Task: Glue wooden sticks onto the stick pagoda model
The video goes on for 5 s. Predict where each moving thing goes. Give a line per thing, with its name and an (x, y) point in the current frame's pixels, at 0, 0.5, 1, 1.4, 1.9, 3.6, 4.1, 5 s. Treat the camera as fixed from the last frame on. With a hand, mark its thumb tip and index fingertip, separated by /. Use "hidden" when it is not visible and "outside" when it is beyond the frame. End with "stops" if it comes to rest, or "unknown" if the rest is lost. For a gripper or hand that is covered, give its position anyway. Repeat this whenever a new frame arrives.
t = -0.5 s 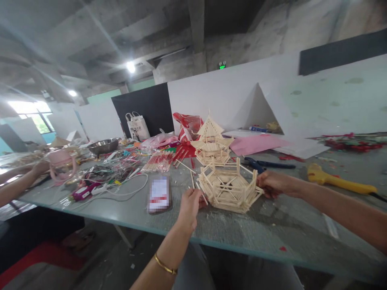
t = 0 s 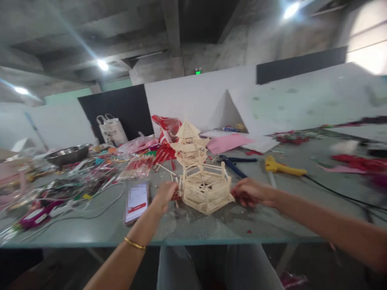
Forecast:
hexagonal wooden stick pagoda base: (206, 190) (219, 196) stops
yellow hot glue gun: (280, 168) (280, 168) (280, 168) (280, 168) (280, 168) (277, 164) (302, 165) (301, 173)
short wooden stick: (185, 182) (190, 164) hidden hidden hidden (240, 167) (244, 164) (243, 166)
left hand: (183, 184)/(180, 189) (193, 170)/(189, 166) (226, 187)/(224, 191) (224, 187)/(222, 191) (221, 188)/(221, 193) (241, 173)/(233, 177) (245, 169)/(240, 171) (242, 170)/(240, 172)
right hand: (238, 195)/(233, 200) (252, 199)/(248, 201) (269, 205)/(264, 209) (268, 209)/(262, 213) (269, 208)/(262, 212) (279, 167)/(279, 164) (321, 182)/(306, 183) (325, 193)/(317, 196)

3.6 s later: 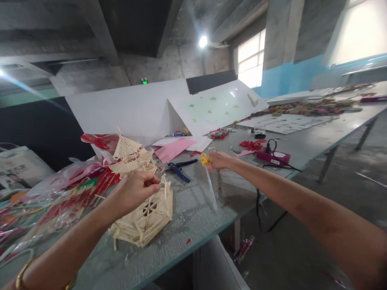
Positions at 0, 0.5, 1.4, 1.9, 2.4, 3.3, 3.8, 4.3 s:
yellow hot glue gun: (206, 160) (204, 163) (203, 171) (201, 172) (201, 171) (202, 176) (202, 175) (198, 162)
short wooden stick: (161, 180) (164, 176) (159, 179) (158, 180) (158, 177) (145, 159) (147, 159) (155, 181)
left hand: (160, 187)/(158, 191) (163, 181)/(162, 183) (157, 184)/(158, 186) (158, 184)/(158, 186) (157, 182)/(158, 182) (140, 158)/(137, 159) (143, 159)/(142, 159) (155, 190)/(152, 193)
right hand: (205, 163)/(206, 160) (204, 180)/(205, 179) (205, 190)/(210, 189) (204, 191)/(210, 190) (204, 189)/(210, 188) (201, 200)/(204, 189) (199, 197)/(203, 188) (199, 169)/(206, 164)

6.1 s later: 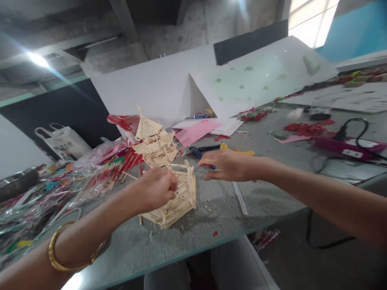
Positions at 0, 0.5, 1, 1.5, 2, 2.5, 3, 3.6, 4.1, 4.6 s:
left hand: (171, 192)/(171, 199) (168, 193)/(170, 201) (166, 193)/(168, 203) (166, 193)/(166, 204) (167, 193)/(169, 203) (166, 192)/(169, 201) (167, 192)/(169, 203) (168, 192)/(167, 200) (169, 191)/(169, 201) (158, 181)/(153, 189)
right hand: (205, 180)/(199, 170) (189, 195)/(181, 189) (187, 193)/(182, 192) (187, 193)/(181, 192) (188, 193)/(180, 192) (187, 192)/(180, 193) (187, 193)/(182, 192) (190, 196)/(179, 189) (189, 192)/(180, 192) (199, 189)/(189, 181)

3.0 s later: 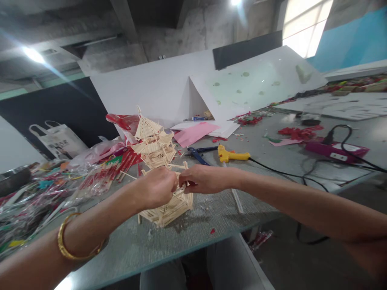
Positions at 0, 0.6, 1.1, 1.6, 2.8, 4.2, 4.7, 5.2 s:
hexagonal wooden stick pagoda base: (169, 204) (169, 204) (169, 204) (169, 204) (163, 196) (165, 193) (166, 192) (168, 189)
left hand: (167, 190)/(169, 200) (168, 190)/(168, 197) (169, 189)/(169, 199) (160, 179)/(155, 186) (126, 183)/(128, 180) (145, 180)/(149, 179) (138, 197)/(142, 191) (141, 211)/(146, 204)
right hand: (187, 191)/(182, 190) (189, 194)/(178, 187) (189, 191)/(180, 190) (198, 187)/(189, 179) (197, 200)/(197, 205) (197, 194)/(191, 189) (197, 174)/(194, 175) (182, 162)/(186, 166)

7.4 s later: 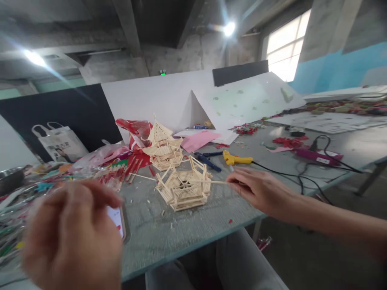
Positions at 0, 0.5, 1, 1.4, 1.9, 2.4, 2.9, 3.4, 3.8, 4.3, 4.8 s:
long wooden stick: (210, 181) (193, 188) (189, 189) (186, 187) stops
right hand: (230, 184)/(230, 187) (214, 189)/(212, 192) (209, 191)/(209, 193) (207, 187)/(207, 189) (206, 187)/(208, 190) (206, 186)/(206, 186) stops

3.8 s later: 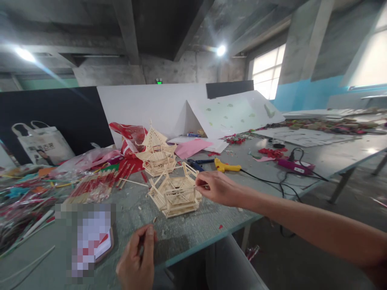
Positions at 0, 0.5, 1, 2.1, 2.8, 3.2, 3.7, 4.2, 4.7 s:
left hand: (149, 230)/(150, 230) (151, 230)/(151, 230) (151, 231)/(151, 231) (150, 231)/(150, 231) (163, 197)/(159, 190) (166, 196)/(163, 190) (166, 194)/(166, 189) stops

